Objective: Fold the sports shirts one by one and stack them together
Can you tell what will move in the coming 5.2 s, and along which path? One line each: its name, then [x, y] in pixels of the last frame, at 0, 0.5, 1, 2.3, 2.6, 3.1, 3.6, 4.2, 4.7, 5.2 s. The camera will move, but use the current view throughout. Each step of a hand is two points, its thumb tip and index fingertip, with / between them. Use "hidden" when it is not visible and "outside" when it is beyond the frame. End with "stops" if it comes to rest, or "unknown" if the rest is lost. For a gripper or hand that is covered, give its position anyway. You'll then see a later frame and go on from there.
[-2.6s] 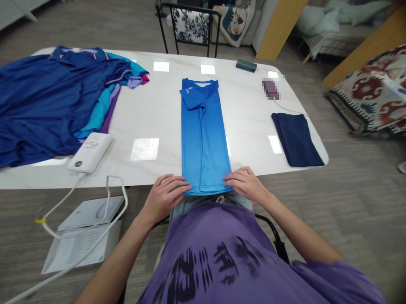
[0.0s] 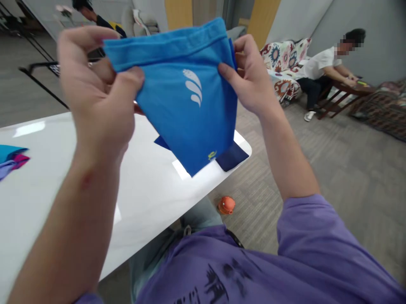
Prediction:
light blue gradient sports shirt: [187, 97] [222, 146] [212, 146] stops
dark blue polo shirt: outside outside outside outside outside [36, 226] [119, 185] [122, 180] [128, 185] [136, 188]
right hand: [219, 61]/[224, 83] [218, 126]/[219, 117] unknown

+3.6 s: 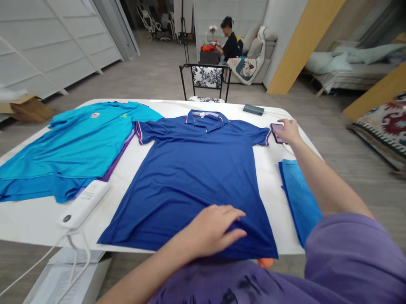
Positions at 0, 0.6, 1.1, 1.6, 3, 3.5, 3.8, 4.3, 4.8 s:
dark blue polo shirt: [197, 177] [196, 174] [197, 178] [201, 184] [181, 184] [174, 185] [200, 187] [217, 187] [210, 176]
left hand: [243, 236]/[244, 217] [126, 239]/[126, 231] [111, 255]/[113, 247] [169, 131]/[167, 128] [107, 238]/[104, 242] [104, 250]/[95, 229] [138, 261]/[133, 244] [177, 222]/[188, 207] [178, 219]/[183, 195]

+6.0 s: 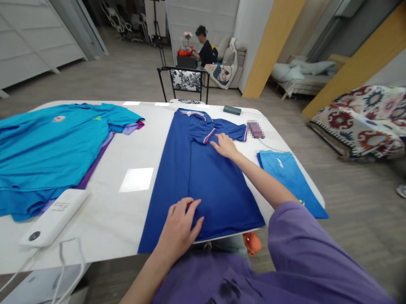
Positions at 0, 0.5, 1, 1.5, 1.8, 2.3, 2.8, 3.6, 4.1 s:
dark blue polo shirt: [200, 177] [204, 175] [201, 173] [183, 173] [183, 175] [182, 172] [182, 172] [186, 233] [193, 159]
left hand: [199, 216]/[200, 200] [263, 228]/[260, 209] [253, 217]/[256, 215] [180, 226]/[189, 219] [178, 239]/[185, 225] [177, 221]/[180, 199] [162, 251]/[165, 220] outside [170, 133]/[166, 128]
right hand: [211, 142]/[214, 135] [242, 129]/[245, 128] [245, 123]/[246, 116] [197, 104]/[197, 103] [165, 115]/[169, 108] [183, 146]/[186, 137] [196, 219]/[191, 197] outside [201, 131]/[205, 128]

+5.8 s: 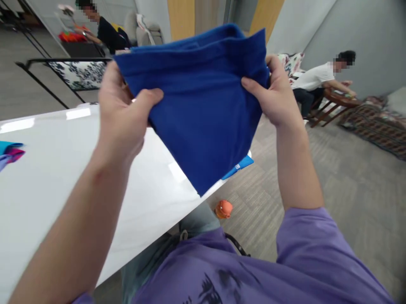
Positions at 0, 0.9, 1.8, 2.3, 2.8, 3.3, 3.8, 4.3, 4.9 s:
dark blue polo shirt: [200, 106] [222, 145] stops
turquoise T-shirt with green logo: [8, 147] [8, 147] outside outside [97, 184] [112, 178] [108, 180] [112, 186] [107, 196]
left hand: [172, 89]/[155, 77] [78, 180]/[70, 175] outside outside [171, 191]/[173, 187] [65, 257]/[64, 248] [26, 294]/[28, 292] [30, 285]/[35, 273] [22, 290]/[26, 297]
right hand: [239, 78]/[247, 75] [197, 141]/[195, 129] outside [25, 133]/[35, 137] [155, 123]/[159, 125] [174, 186]/[167, 180] [191, 192]/[191, 191] [164, 184]/[160, 181] outside

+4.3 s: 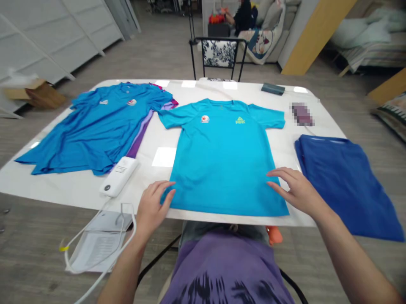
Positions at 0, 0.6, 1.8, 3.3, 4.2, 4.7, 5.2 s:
turquoise T-shirt with green logo: [223, 156] [213, 160] [241, 163] [235, 154] [236, 152] [235, 155] [225, 147]
left hand: [172, 191]/[172, 184] [166, 189]/[165, 194] [211, 193]/[217, 186] [221, 195]/[218, 190] [269, 197]/[267, 192] [290, 206]/[283, 197] [248, 191]/[259, 185]
right hand: [268, 183]/[263, 177] [148, 113]/[161, 112] [234, 107]/[236, 107] [243, 123]/[240, 121] [282, 108]/[282, 106] [283, 109]/[284, 105] [254, 83]/[252, 77]

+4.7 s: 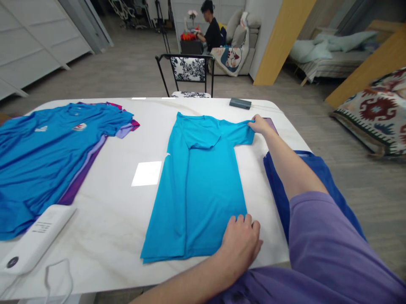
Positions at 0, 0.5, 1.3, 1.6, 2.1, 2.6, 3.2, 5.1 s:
turquoise T-shirt with green logo: [200, 186] [179, 184] [182, 185] [183, 187] [192, 185] [193, 183] [191, 183] [188, 181]
left hand: [262, 243]/[255, 231] [204, 246]/[216, 236] [178, 243]/[181, 229] [176, 250]/[178, 232] [181, 238]/[181, 223] [171, 207]/[173, 196] [190, 133]/[183, 123] [174, 150]/[167, 137]
right hand: [249, 125]/[250, 121] [215, 103]/[213, 97] [184, 142]/[187, 138] [178, 146]/[177, 143] [209, 118]/[211, 117] [205, 117]/[205, 116] [206, 116]/[206, 115] [202, 145]/[206, 135]

